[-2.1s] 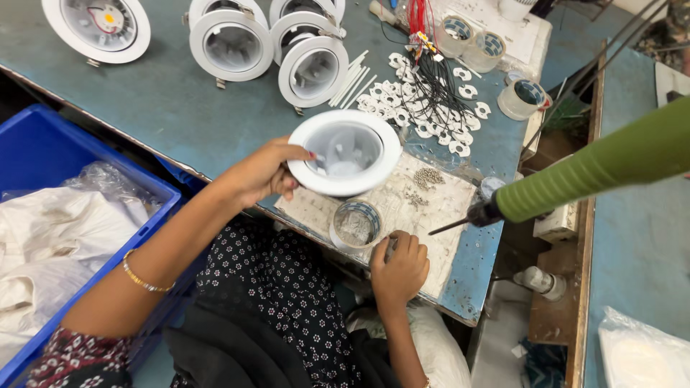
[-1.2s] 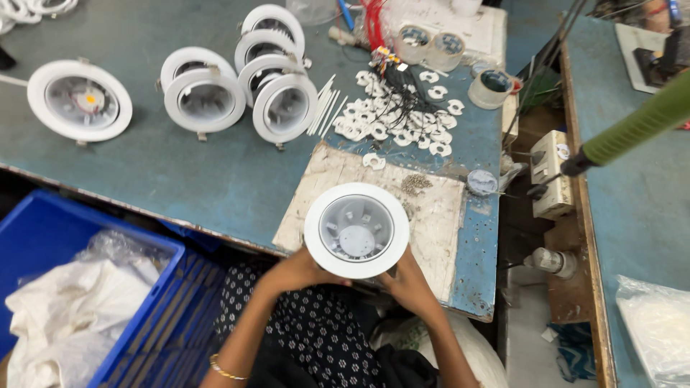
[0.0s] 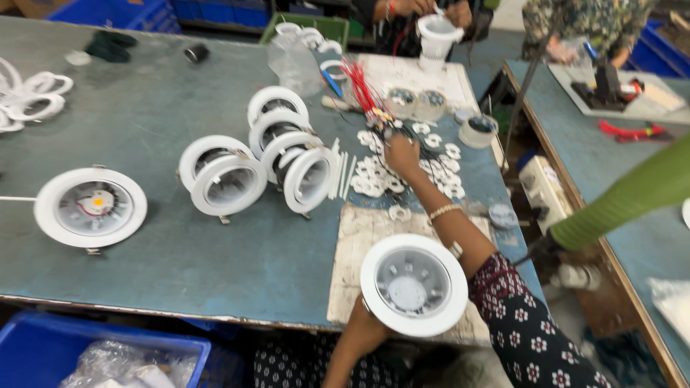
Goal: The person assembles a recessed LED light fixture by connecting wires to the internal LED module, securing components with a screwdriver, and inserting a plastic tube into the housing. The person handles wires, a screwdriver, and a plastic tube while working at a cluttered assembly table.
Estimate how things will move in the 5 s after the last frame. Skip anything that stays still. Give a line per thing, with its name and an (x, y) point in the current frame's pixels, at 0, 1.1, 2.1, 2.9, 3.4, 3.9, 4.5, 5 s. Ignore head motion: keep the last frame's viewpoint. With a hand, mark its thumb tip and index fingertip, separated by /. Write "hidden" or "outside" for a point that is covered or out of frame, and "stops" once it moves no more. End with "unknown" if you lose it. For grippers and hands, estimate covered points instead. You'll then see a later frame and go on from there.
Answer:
LED chip with red and black wires: hidden (513, 360) (477, 316) (488, 306) (489, 305) (489, 304) (490, 304) (484, 298)
small flat paste spatula: hidden hidden hidden (515, 209) hidden hidden (514, 223) (527, 252)
left hand: (408, 318)/(394, 282) (505, 367)/(498, 359) (470, 319)/(469, 319) (482, 308)/(480, 308) (483, 308)/(480, 307) (483, 308)/(479, 306) (483, 308)/(480, 306) (477, 301)/(474, 303)
right hand: (380, 140)/(383, 132) (581, 323)/(568, 321) (511, 218)/(514, 210) (516, 212)/(513, 212) (512, 219)/(513, 216) (530, 212)/(523, 214) (532, 219)/(525, 221) (549, 252)/(541, 253)

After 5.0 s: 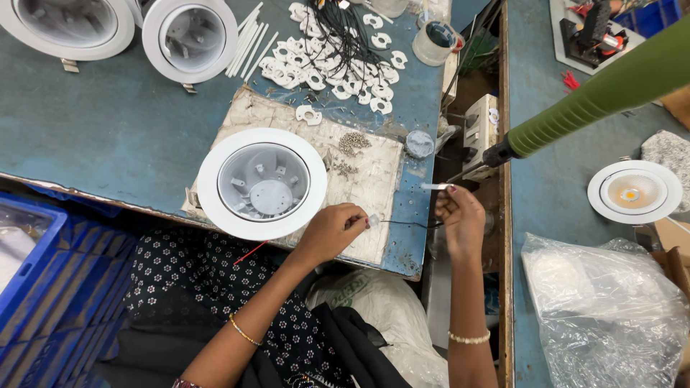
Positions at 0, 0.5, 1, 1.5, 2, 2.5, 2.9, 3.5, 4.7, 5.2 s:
small flat paste spatula: (436, 186) (390, 221) (377, 225) (375, 225) (371, 226) (386, 223) (389, 223) (378, 226) (394, 218) (392, 225)
right hand: (455, 190)/(447, 191) (401, 234)/(401, 225) (383, 239)/(382, 231) (377, 240)/(377, 231) (380, 246)/(376, 237) (401, 236)/(397, 226) (402, 232)/(398, 222) (386, 245)/(385, 237) (411, 225)/(404, 221) (409, 231)/(403, 226)

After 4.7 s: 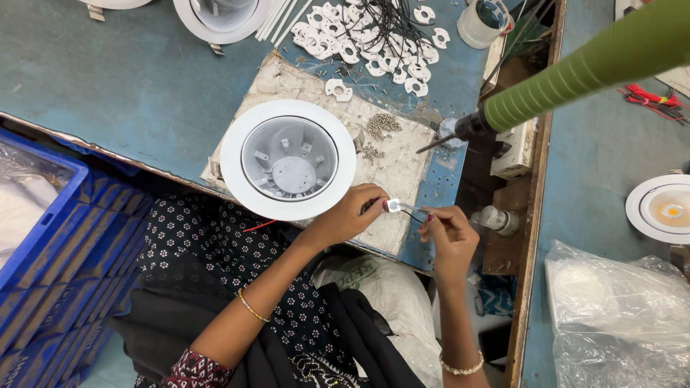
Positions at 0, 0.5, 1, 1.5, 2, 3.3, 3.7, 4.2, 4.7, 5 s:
LED chip with red and black wires: (394, 205) (393, 206) (394, 206) (393, 207) (389, 214) (316, 253) (295, 167) (292, 176) (299, 183) (293, 178)
small flat paste spatula: (415, 209) (413, 216) (401, 221) (484, 191) hidden hidden hidden hidden hidden hidden
left hand: (386, 203)/(386, 203) (385, 204)/(387, 204) (385, 203)/(387, 204) (384, 205)/(385, 205) (381, 209)/(381, 210) (289, 252)/(303, 241) (235, 151)/(224, 135) (271, 152)/(264, 137) (195, 118)/(170, 78) (259, 170)/(271, 134)
right hand: (432, 218)/(426, 213) (430, 225)/(425, 218) (412, 240)/(412, 230) (494, 203)/(491, 198) (466, 149)/(467, 143) (357, 283)/(329, 252) (339, 192)/(304, 169) (335, 198)/(302, 183) (333, 199)/(303, 184) (390, 196)/(396, 188)

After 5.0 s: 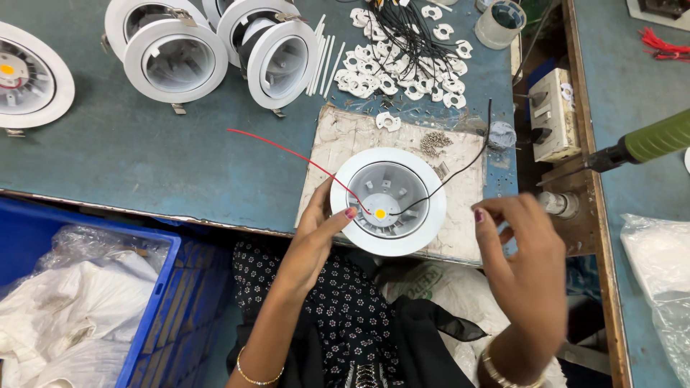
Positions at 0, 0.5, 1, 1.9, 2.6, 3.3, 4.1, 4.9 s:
white plastic LED holder ring: (388, 122) (388, 122) (388, 121) (389, 223) (378, 218) (386, 224) stops
left hand: (349, 213)/(343, 176) (352, 223)/(351, 168) (344, 219)/(344, 169) (350, 217)/(348, 169) (334, 213)/(287, 172) (384, 196)/(383, 203) (378, 197)/(378, 205) (373, 211)/(380, 204)
right hand: (479, 214)/(481, 205) (421, 218)/(435, 196) (387, 127)/(403, 115) (403, 232)/(382, 198) (385, 227)/(376, 198) (423, 190)/(423, 186) (412, 196)/(418, 194) (411, 198)/(420, 196)

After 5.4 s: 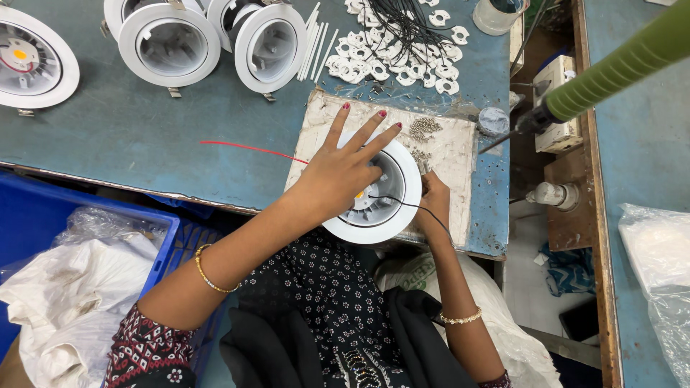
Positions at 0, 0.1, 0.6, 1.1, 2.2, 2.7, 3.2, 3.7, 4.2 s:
white round downlight housing: (369, 189) (369, 189) (368, 190) (367, 190) (360, 188) (365, 187) (373, 187) (376, 186) (382, 184)
left hand: (354, 183)/(361, 184) (352, 183)/(362, 182) (352, 189)/(361, 183) (351, 196)/(358, 186) (354, 206)/(356, 188) (354, 198)/(358, 183) (358, 197)/(361, 184) (370, 185)/(370, 176) (376, 183)/(379, 173)
right hand: (402, 185)/(412, 182) (402, 185)/(413, 183) (403, 184)/(412, 183) (401, 184)/(410, 181) (436, 141)/(437, 134) (436, 150)/(439, 145) (429, 223)/(428, 209) (385, 204)/(381, 199) (387, 198)/(384, 196)

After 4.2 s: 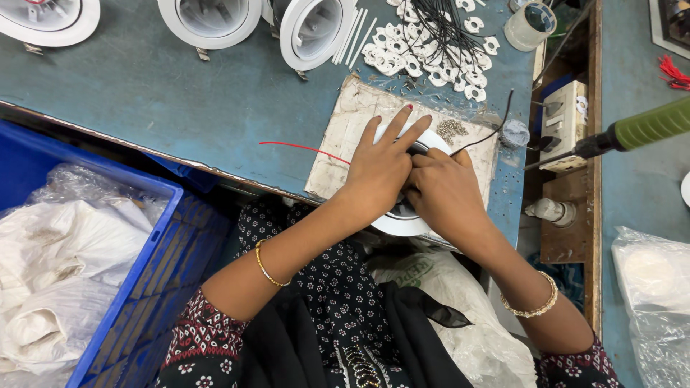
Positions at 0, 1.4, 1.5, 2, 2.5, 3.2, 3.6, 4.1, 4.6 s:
white round downlight housing: (408, 180) (408, 169) (409, 170) (411, 170) (412, 172) (414, 171) stops
left hand: (400, 179)/(404, 169) (396, 172)/(408, 164) (399, 172)/(411, 163) (403, 174)/(410, 163) (407, 174)/(414, 163) (409, 175)/(414, 163) (414, 170)/(412, 160) (406, 172)/(409, 162) (407, 171)/(409, 162)
right hand: (412, 195)/(410, 193) (416, 186)/(416, 187) (413, 187)/(412, 185) (413, 190)/(418, 184) (414, 193)/(416, 186) (410, 193)/(422, 185) (419, 195)/(429, 191) (417, 193)/(424, 184) (411, 189)/(420, 181)

